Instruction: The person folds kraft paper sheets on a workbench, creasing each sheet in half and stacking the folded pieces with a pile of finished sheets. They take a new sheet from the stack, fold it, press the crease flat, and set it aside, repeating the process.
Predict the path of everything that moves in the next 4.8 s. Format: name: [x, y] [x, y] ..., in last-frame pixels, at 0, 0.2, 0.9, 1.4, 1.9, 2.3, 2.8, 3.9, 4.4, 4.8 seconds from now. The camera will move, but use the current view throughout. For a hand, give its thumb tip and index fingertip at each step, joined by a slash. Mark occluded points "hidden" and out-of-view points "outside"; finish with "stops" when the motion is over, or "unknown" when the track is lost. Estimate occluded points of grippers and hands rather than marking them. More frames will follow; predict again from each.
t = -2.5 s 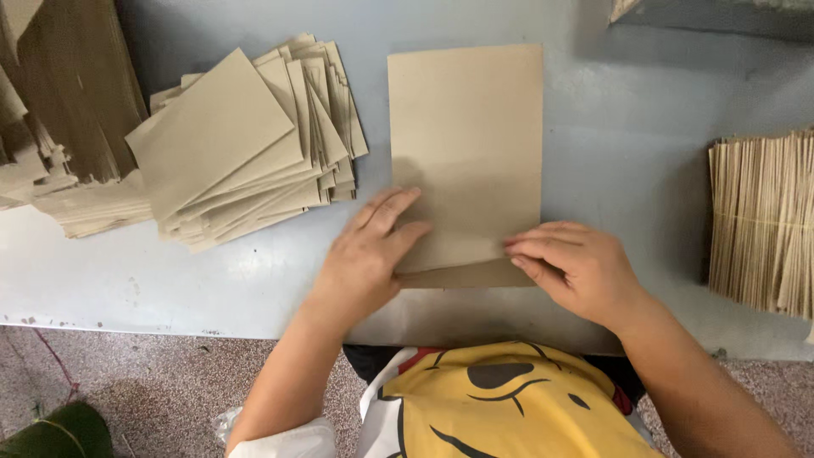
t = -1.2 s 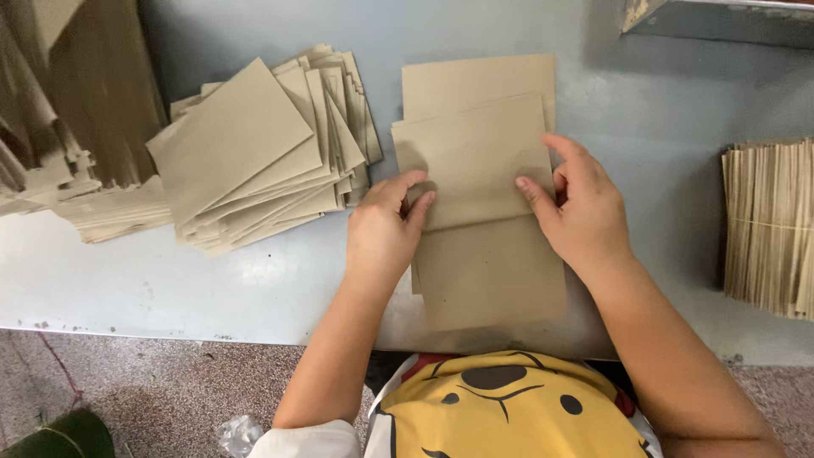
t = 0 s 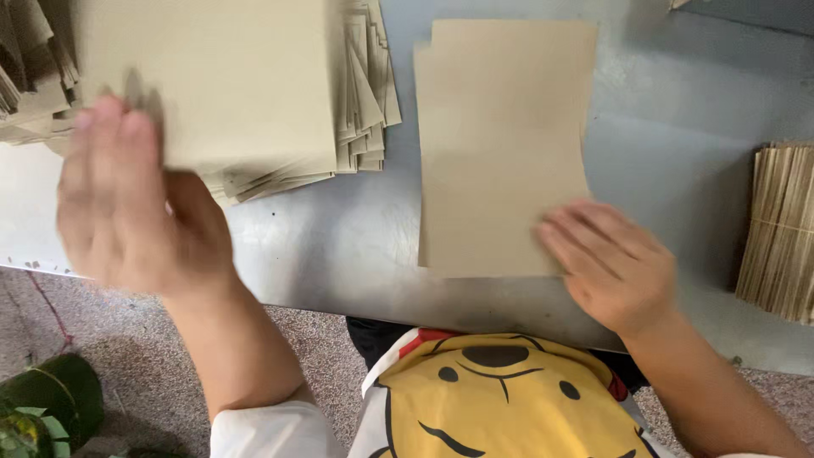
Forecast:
kraft paper sheet: [203, 70] [262, 88] stops
kraft paper sheet: [501, 155] [505, 146] [506, 146] [502, 185] [500, 177] [496, 185] [492, 190] [530, 188] [525, 226] [527, 217]
left hand: [122, 152]/[131, 122] [235, 164]/[252, 130] [436, 260]/[453, 235] [424, 227]/[446, 215] [428, 218]/[443, 203] [424, 203]/[443, 189] [416, 208]/[445, 194] [467, 210]/[487, 184] [506, 230]/[504, 202] [485, 216]/[484, 202]
right hand: [573, 251]/[548, 224] [516, 279]/[518, 234] [522, 271]/[516, 233] [575, 243]/[564, 208] [548, 234]/[554, 200] [559, 225]/[558, 211] [563, 220]/[563, 190] [565, 200]/[575, 177] [570, 236]/[573, 176] [602, 219]/[602, 135]

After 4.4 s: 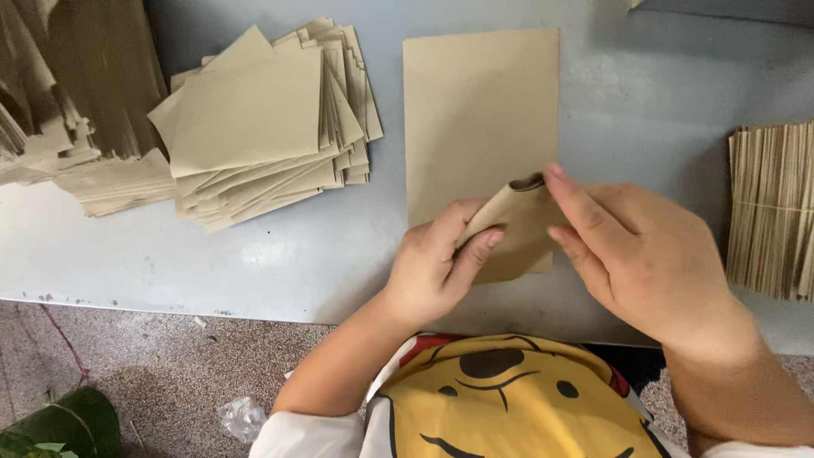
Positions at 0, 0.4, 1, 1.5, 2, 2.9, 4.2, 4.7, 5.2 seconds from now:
kraft paper sheet: [515, 226] [518, 218] [520, 296] [555, 299] [498, 233] [235, 113] stops
kraft paper sheet: [481, 140] [481, 140] [481, 140] [481, 140] [481, 140] [481, 153] [466, 182] [486, 219] [518, 292]
left hand: [497, 232]/[493, 205] [477, 220]/[475, 207] [518, 278]/[525, 266] [501, 314]/[477, 330] [405, 278]/[428, 238] [456, 287]/[450, 262] [454, 206]/[436, 167] [468, 218]/[441, 185] [507, 265]/[487, 265]
right hand: [560, 233]/[555, 174] [588, 213]/[582, 132] [531, 253]/[546, 205] [589, 220]/[599, 215] [564, 236]/[579, 200] [496, 272]/[492, 252] [511, 233]/[500, 215] [539, 217]/[531, 195] [520, 231]/[519, 213]

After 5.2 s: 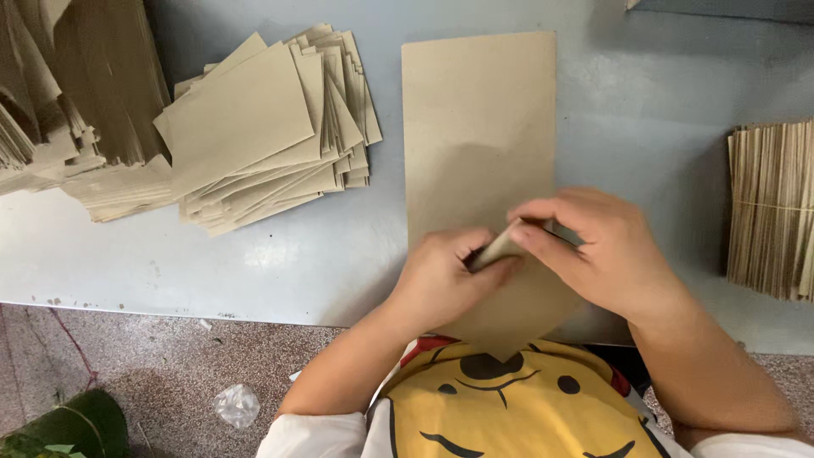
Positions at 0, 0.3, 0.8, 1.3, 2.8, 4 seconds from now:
kraft paper sheet: [519, 293] [514, 314] [534, 289] [243, 113] stops
kraft paper sheet: [480, 153] [480, 153] [480, 153] [480, 153] [477, 183] [527, 302]
left hand: [508, 266]/[488, 265] [511, 264]/[493, 280] [471, 285]/[470, 233] [258, 159]/[265, 144] [469, 252]/[387, 157] [517, 266]/[517, 265]
right hand: [520, 232]/[519, 213] [527, 241]/[533, 234] [564, 207]/[582, 201] [491, 280]/[491, 257] [526, 257]/[511, 235] [511, 242]/[528, 236]

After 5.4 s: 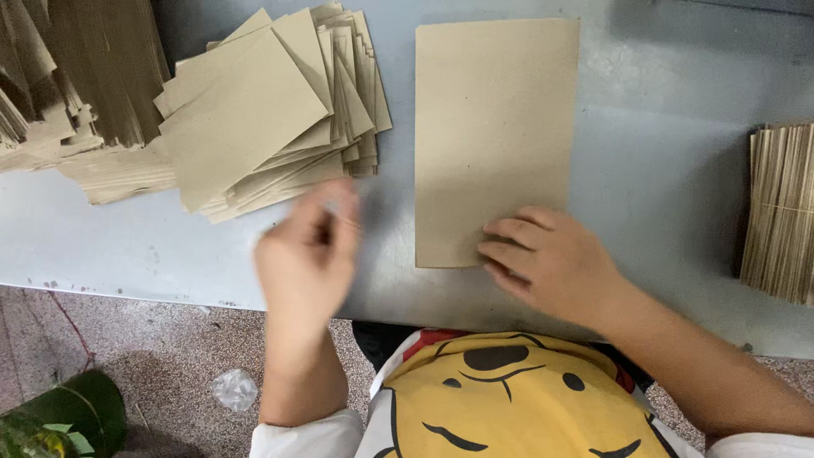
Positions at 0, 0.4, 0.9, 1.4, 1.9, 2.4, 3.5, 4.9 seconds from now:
kraft paper sheet: [495, 142] [492, 142] [499, 228] [508, 212] [535, 303] [617, 264] [242, 114] [242, 114]
kraft paper sheet: hidden hidden hidden [494, 145] [494, 145] [494, 145] [494, 143] [507, 233]
left hand: [348, 203]/[345, 190] [427, 240]/[418, 242] [512, 288]/[471, 177] [493, 250]/[493, 231] [519, 286]/[519, 276] [453, 305]/[459, 269] [410, 237]/[404, 247] [460, 223]/[466, 209]
right hand: [491, 268]/[487, 250] [486, 268]/[484, 245] [612, 233]/[591, 216] [560, 217]/[549, 189] [526, 266]/[533, 244] [656, 198]/[656, 190] [499, 264]/[495, 250] [553, 226]/[549, 198]

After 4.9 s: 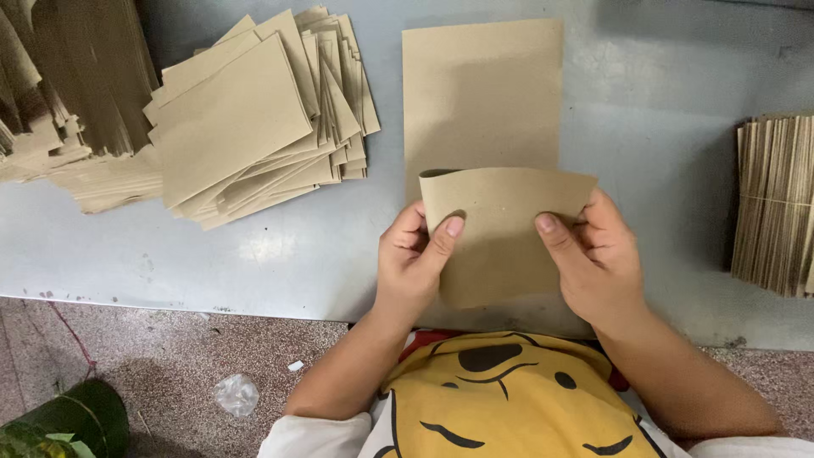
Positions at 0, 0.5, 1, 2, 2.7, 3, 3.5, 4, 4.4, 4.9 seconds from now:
kraft paper sheet: [501, 232] [527, 297] [594, 232] [233, 118] stops
kraft paper sheet: [482, 121] [482, 121] [482, 121] [485, 139] [484, 144] [482, 145] [479, 142] [495, 188] [486, 199] [492, 218]
left hand: [454, 223]/[460, 209] [515, 280]/[503, 274] [466, 307]/[463, 303] [390, 207]/[379, 192] [452, 275]/[443, 247] [445, 274]/[436, 245] [446, 232]/[447, 204] [484, 217]/[489, 199] [450, 196]/[457, 183] [450, 198]/[457, 195]
right hand: [546, 224]/[542, 196] [528, 252]/[528, 240] [709, 168]/[688, 179] [511, 256]/[512, 247] [497, 267]/[504, 245] [495, 267]/[501, 241] [487, 254]/[478, 227] [551, 204]/[567, 142] [535, 216]/[533, 169] [550, 197]/[543, 189]

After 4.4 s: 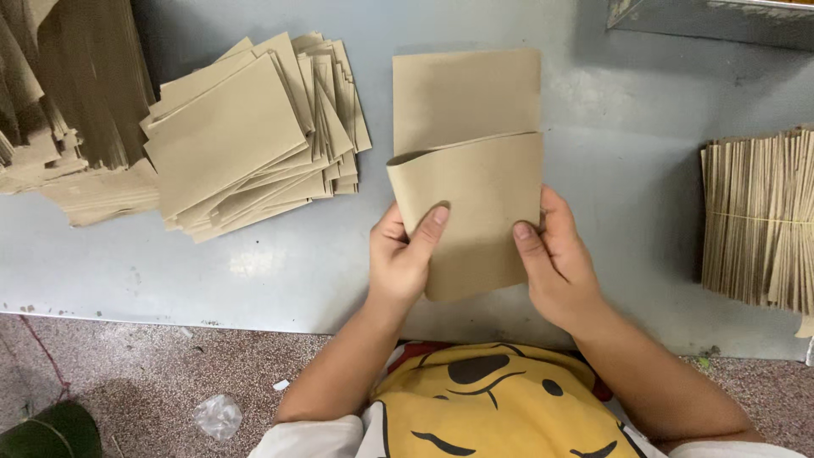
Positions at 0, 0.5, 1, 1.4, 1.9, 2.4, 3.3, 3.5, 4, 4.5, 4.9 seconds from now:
kraft paper sheet: [473, 214] [479, 233] [507, 317] [570, 260] [189, 108] [238, 124] stops
kraft paper sheet: [466, 108] [466, 108] [466, 108] [466, 108] [466, 108] [466, 108] [470, 159] stops
left hand: [439, 211]/[446, 199] [438, 213]/[446, 211] [507, 279]/[489, 290] [449, 311]/[464, 299] [235, 195]/[240, 155] [415, 275]/[406, 253] [431, 275]/[437, 270] [433, 288]/[439, 273] [433, 288]/[428, 261] [426, 280]/[434, 251] [438, 285]/[434, 263]
right hand: [520, 231]/[518, 186] [534, 213]/[527, 205] [513, 262]/[520, 255] [633, 189]/[630, 197] [475, 282]/[475, 253] [482, 283]/[482, 255] [491, 260]/[496, 256] [490, 262]/[496, 257] [491, 284]/[488, 252] [494, 283]/[491, 254] [495, 270]/[491, 251]

